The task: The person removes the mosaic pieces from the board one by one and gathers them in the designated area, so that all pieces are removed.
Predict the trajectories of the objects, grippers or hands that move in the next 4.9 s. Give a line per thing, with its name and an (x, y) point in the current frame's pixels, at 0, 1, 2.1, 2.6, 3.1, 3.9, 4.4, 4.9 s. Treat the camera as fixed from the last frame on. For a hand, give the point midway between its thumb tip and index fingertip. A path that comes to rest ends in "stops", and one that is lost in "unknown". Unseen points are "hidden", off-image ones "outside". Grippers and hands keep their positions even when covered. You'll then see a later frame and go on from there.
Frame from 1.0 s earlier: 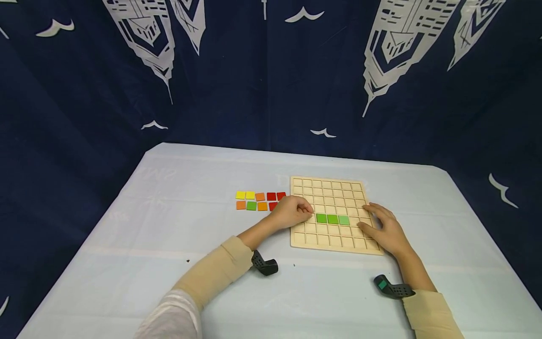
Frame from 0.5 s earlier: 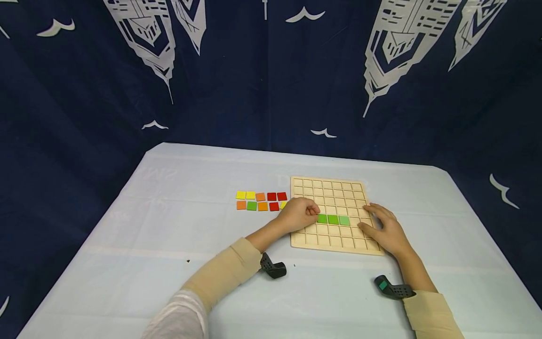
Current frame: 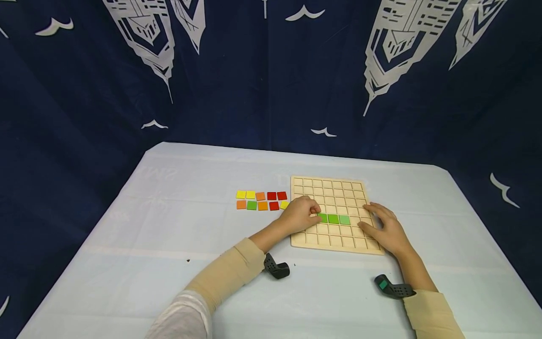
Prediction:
green square tile: (323, 218) (323, 217) (312, 215) (298, 215) (290, 215) (284, 218) stops
left hand: (326, 216) (327, 217) (316, 211) (303, 211) (295, 210) (288, 214) (289, 213) (292, 212)

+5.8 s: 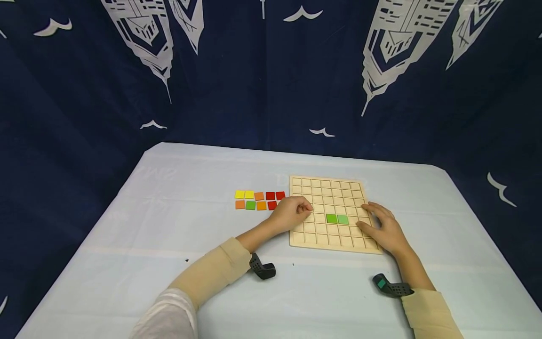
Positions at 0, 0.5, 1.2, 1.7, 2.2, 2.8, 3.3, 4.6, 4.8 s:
green square tile: (331, 218) (331, 218) (331, 218) (332, 218) (332, 218) (333, 217) (331, 217) (302, 217) (299, 217)
left hand: (316, 212) (326, 214) (334, 216) (337, 217) (337, 218) (339, 216) (336, 211) (308, 212) (305, 213)

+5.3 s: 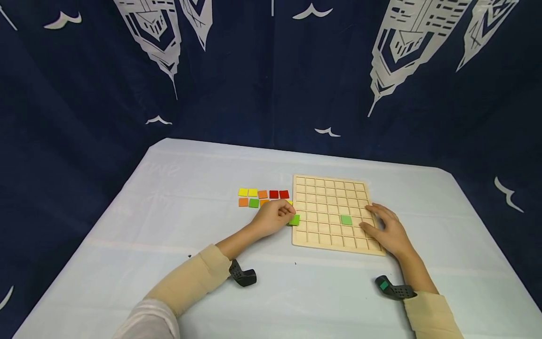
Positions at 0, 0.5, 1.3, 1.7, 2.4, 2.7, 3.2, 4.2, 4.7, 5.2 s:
green square tile: (294, 219) (282, 221) (275, 217) (277, 215) (278, 215) hidden hidden (275, 214) stops
left hand: (299, 215) (288, 217) (281, 213) (282, 211) (284, 212) (293, 211) (307, 212) (335, 217) (342, 216) (349, 215)

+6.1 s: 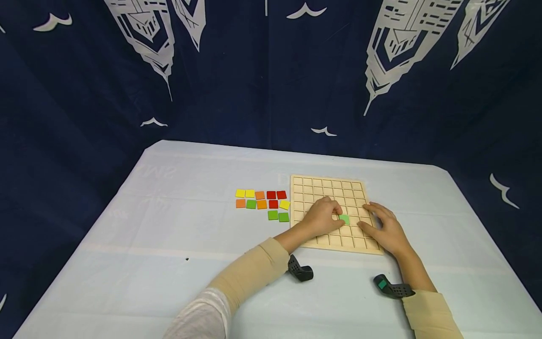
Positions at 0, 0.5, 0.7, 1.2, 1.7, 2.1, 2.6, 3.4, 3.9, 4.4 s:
light green square tile: (344, 219) (346, 219) (346, 219) (340, 217) (327, 215) (314, 215) (301, 217) (277, 217) (266, 217) (263, 218)
left hand: (348, 219) (350, 218) (349, 216) (344, 213) (332, 210) (319, 210) (306, 213) (281, 213) (270, 214) (267, 214)

